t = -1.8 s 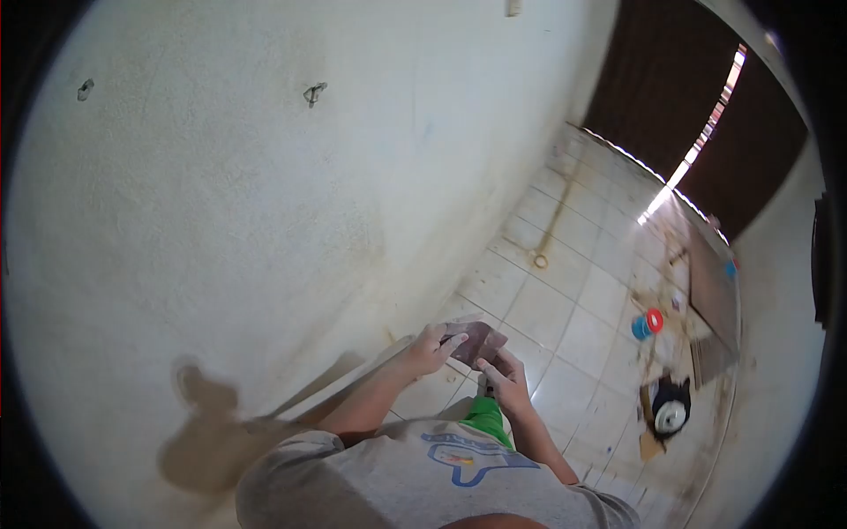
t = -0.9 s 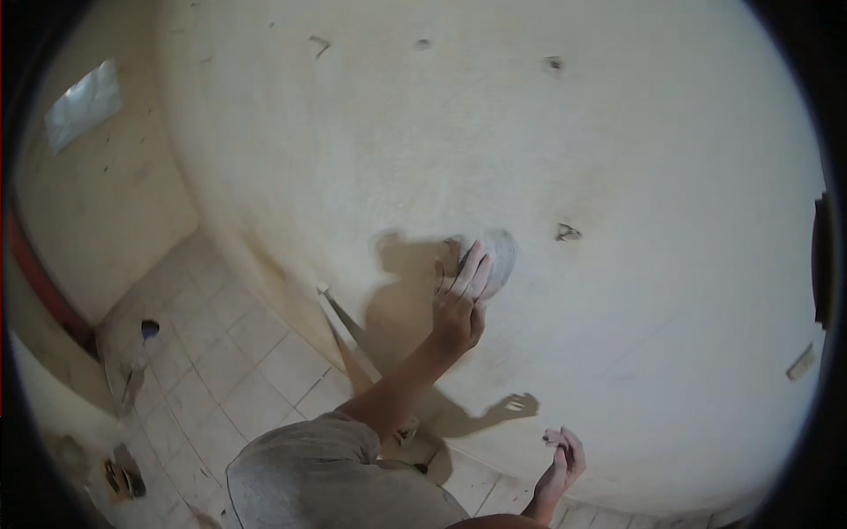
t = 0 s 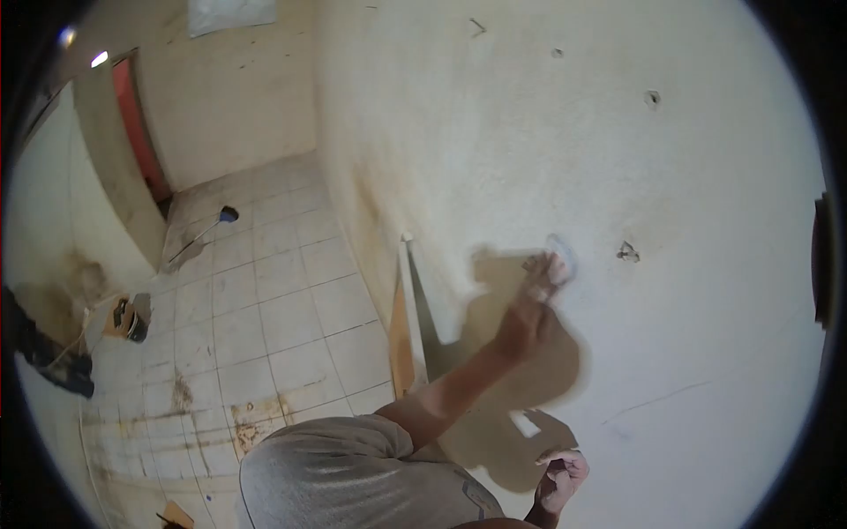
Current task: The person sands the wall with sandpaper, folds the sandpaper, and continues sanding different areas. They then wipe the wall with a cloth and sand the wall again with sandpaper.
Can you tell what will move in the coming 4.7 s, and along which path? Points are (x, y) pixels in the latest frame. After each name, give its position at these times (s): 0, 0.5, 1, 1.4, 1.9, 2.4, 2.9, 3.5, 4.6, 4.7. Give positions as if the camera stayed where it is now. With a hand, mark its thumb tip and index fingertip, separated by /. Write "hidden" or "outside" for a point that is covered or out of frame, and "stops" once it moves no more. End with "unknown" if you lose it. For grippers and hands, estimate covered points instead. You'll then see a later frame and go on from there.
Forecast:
reddish-brown sandpaper sheet: (557, 262) (575, 166) (567, 144) (612, 126) (587, 129) (589, 134) (542, 251) (564, 215) (546, 222) (570, 155)
left hand: (553, 303)/(562, 270) (585, 218)/(591, 178) (570, 187)/(580, 144) (616, 170)/(631, 124) (583, 177)/(605, 135) (585, 183)/(607, 141) (545, 282)/(556, 247) (576, 257)/(581, 214) (550, 257)/(567, 232) (572, 194)/(593, 148)
right hand: (553, 475)/(551, 461) (552, 476)/(550, 472) (556, 480)/(543, 482) (559, 476)/(545, 481) (555, 469)/(547, 469) (550, 474)/(545, 472) (538, 481)/(533, 479) (553, 494)/(553, 489) (536, 493)/(531, 489) (538, 491)/(533, 487)

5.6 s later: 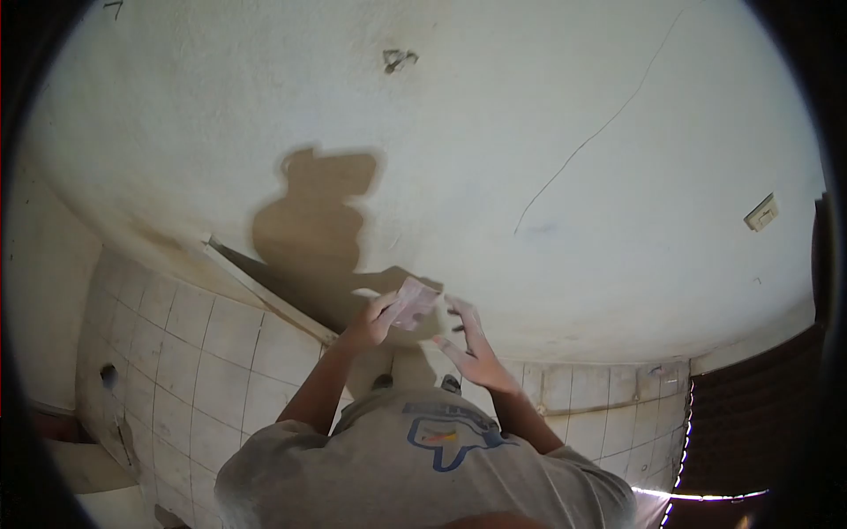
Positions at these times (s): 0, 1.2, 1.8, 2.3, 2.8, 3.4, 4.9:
reddish-brown sandpaper sheet: (413, 304) (388, 181) (449, 288) (503, 283) (567, 321) (587, 243) (734, 300)
left hand: (398, 308)/(407, 300) (334, 293)/(354, 296) (433, 310)/(437, 295) (500, 300)/(508, 286) (563, 331)/(569, 320) (530, 318)/(533, 315) (643, 318)/(646, 329)
right hand: (437, 338)/(448, 301) (387, 200)/(374, 157) (539, 275)/(544, 256) (722, 210)/(750, 207) (574, 338)/(558, 313) (567, 258)/(580, 234) (735, 297)/(739, 291)

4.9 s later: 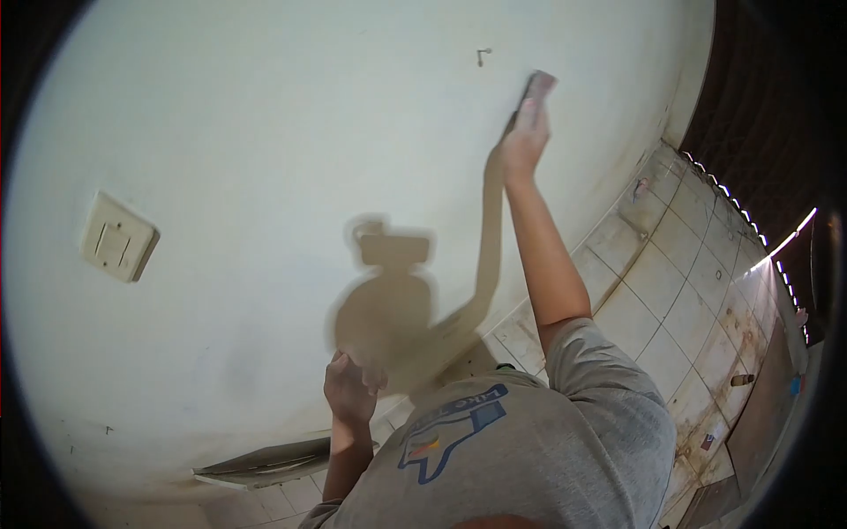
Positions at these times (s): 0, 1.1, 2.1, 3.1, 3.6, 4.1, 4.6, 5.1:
reddish-brown sandpaper sheet: (536, 97) (542, 160) (588, 185) (532, 17) (511, 85) (497, 123) (491, 142) (499, 160)
left hand: (340, 354)/(357, 361) (402, 337)/(414, 348) (476, 52)/(472, 87) (486, 46)/(477, 79) (425, 102)/(437, 141) (470, 152)/(445, 137) (492, 146)/(471, 133) (503, 165)/(486, 145)
right hand: (526, 95)/(529, 75) (576, 148)/(552, 130) (594, 175)/(587, 182) (513, 31)/(507, 1) (504, 111)/(491, 84) (512, 145)/(495, 122) (510, 157)/(500, 118) (522, 158)/(497, 159)

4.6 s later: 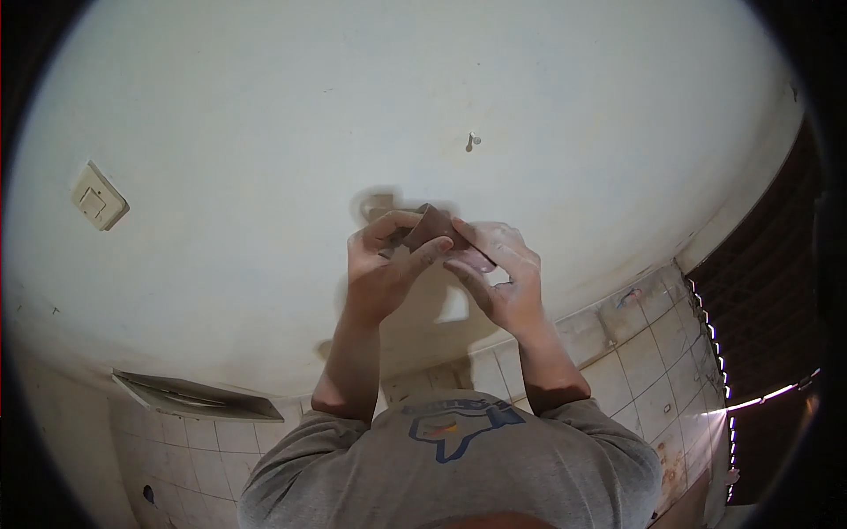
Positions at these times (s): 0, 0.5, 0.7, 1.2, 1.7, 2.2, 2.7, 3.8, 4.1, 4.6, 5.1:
reddish-brown sandpaper sheet: (445, 238) (444, 259) (441, 246) (444, 264) (465, 222) (495, 143) (506, 141) (558, 137) (480, 269) (370, 158) (395, 167)
left hand: (443, 243)/(430, 219) (439, 271)/(437, 240) (438, 256)/(435, 238) (430, 264)/(427, 245) (474, 249)/(468, 233) (406, 326)/(386, 293) (413, 344)/(405, 328) (421, 298)/(431, 298) (486, 268)/(481, 259) (385, 169)/(384, 147) (481, 200)/(432, 158)
right hand: (457, 261)/(466, 218) (464, 271)/(445, 255) (458, 273)/(460, 240) (464, 293)/(453, 258) (473, 254)/(488, 201) (502, 161)/(506, 130) (503, 163)/(497, 131) (565, 148)/(544, 121) (496, 267)/(497, 246) (550, 251)/(553, 212) (563, 271)/(560, 273)

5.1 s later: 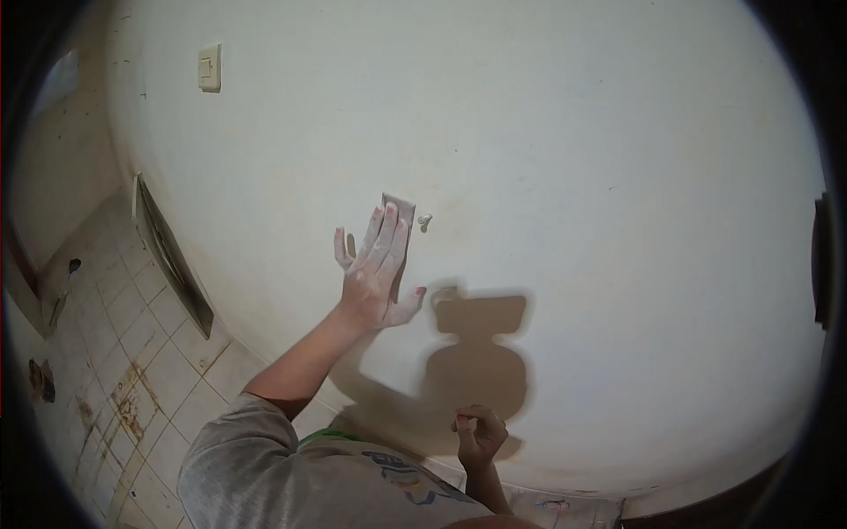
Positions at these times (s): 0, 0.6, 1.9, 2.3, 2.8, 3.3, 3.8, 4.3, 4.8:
reddish-brown sandpaper sheet: (397, 218) (414, 287) (359, 410) (341, 425) (327, 436) (336, 450) (275, 475) (299, 490) outside
left hand: (421, 285)/(397, 217) (418, 350)/(412, 283) (311, 391)/(315, 398) (270, 373)/(282, 378) (300, 459)/(294, 452) (260, 454)/(258, 455) (246, 479)/(248, 479) (274, 480)/(282, 473) outside
right hand: (464, 414)/(460, 414) (432, 400)/(432, 395) (349, 396)/(350, 394) (298, 427)/(308, 416) (298, 452)/(294, 454) (333, 449)/(345, 455) (276, 473)/(278, 473) (294, 498)/(302, 489) outside

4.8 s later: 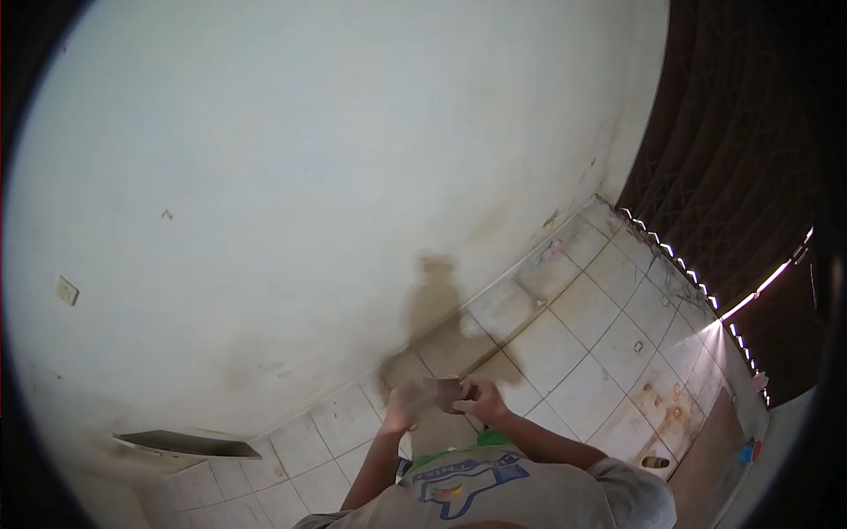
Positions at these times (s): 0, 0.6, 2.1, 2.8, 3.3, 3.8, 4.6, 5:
reddish-brown sandpaper sheet: (446, 394) (518, 336) (479, 115) (489, 111) (441, 149) (512, 110) (456, 130) (524, 107)
left hand: (432, 397)/(427, 392) (495, 404)/(494, 397) (421, 164)/(417, 148) (424, 149)/(428, 149) (425, 154)/(430, 153) (420, 164)/(426, 159) (426, 175)/(430, 172) (408, 205)/(414, 200)
right hand: (449, 408)/(457, 394) (519, 345)/(504, 324) (471, 109)/(478, 96) (476, 103)/(485, 88) (435, 147)/(430, 128) (502, 97)/(512, 92) (445, 132)/(446, 116) (509, 100)/(508, 103)

